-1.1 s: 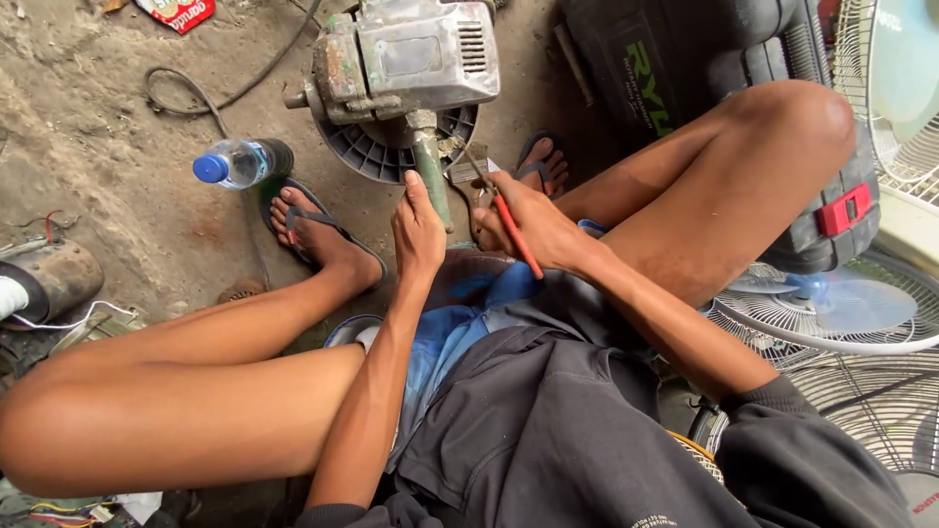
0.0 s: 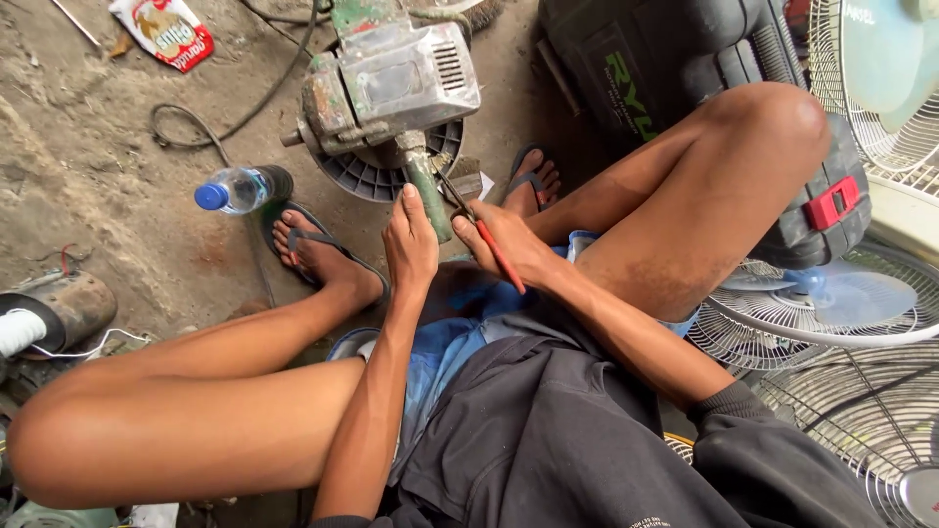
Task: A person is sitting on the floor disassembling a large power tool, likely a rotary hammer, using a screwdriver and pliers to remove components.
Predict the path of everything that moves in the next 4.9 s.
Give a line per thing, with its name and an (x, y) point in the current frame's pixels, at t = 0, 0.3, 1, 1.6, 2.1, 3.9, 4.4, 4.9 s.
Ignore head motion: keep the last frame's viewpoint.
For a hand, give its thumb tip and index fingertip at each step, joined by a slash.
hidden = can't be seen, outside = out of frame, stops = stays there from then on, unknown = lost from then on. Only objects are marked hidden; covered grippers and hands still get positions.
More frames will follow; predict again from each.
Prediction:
large gray power drill with green handle: (393, 88) (395, 93) (391, 100) (387, 91) (377, 94) (350, 76) (339, 89) (335, 82)
red-handled scissors: (481, 230) (462, 233) (482, 249) (461, 245) (486, 223) (424, 108) hidden hidden
left hand: (406, 189)/(430, 210) (408, 181)/(415, 195) (401, 180)/(410, 191) (398, 191)/(414, 205) (414, 182)/(387, 163) (340, 190)/(343, 189) (324, 175)/(341, 188) (322, 178)/(335, 190)
right hand: (457, 221)/(469, 232) (436, 213)/(449, 231) (455, 242)/(454, 238) (437, 230)/(454, 239) (455, 226)/(453, 187) (459, 142)/(371, 118) unknown

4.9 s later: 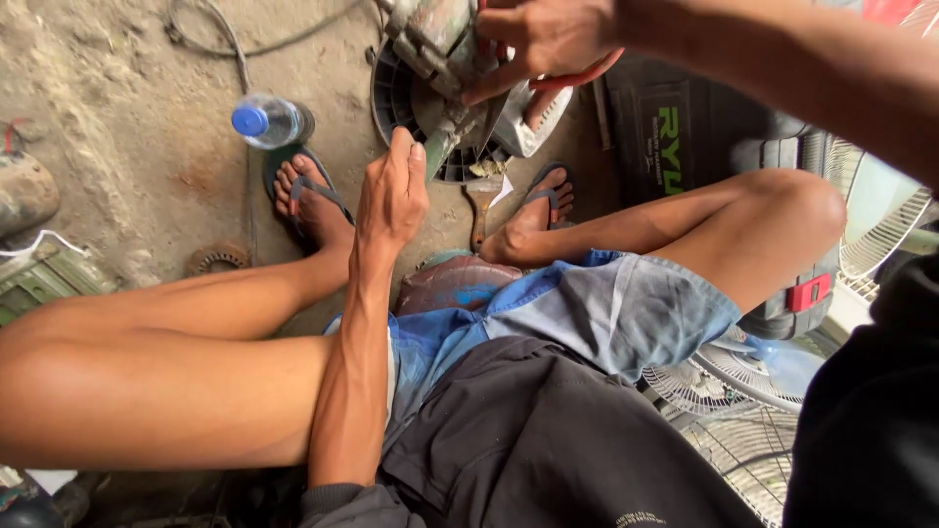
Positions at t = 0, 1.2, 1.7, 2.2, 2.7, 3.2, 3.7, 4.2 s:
large gray power drill with green handle: (467, 51) (500, 58) (519, 71) (519, 70) (539, 65) (515, 56) (488, 58) (487, 66)
red-handled scissors: hidden (584, 168) (579, 164) (583, 161) (595, 153) (586, 151) (566, 122) (552, 99)
left hand: (416, 145)/(418, 160) (447, 153)/(474, 127) (452, 139)/(472, 135) (436, 143)/(460, 133) (393, 132)/(398, 124) (411, 165)/(423, 187) (442, 146)/(455, 195) (453, 152)/(460, 176)

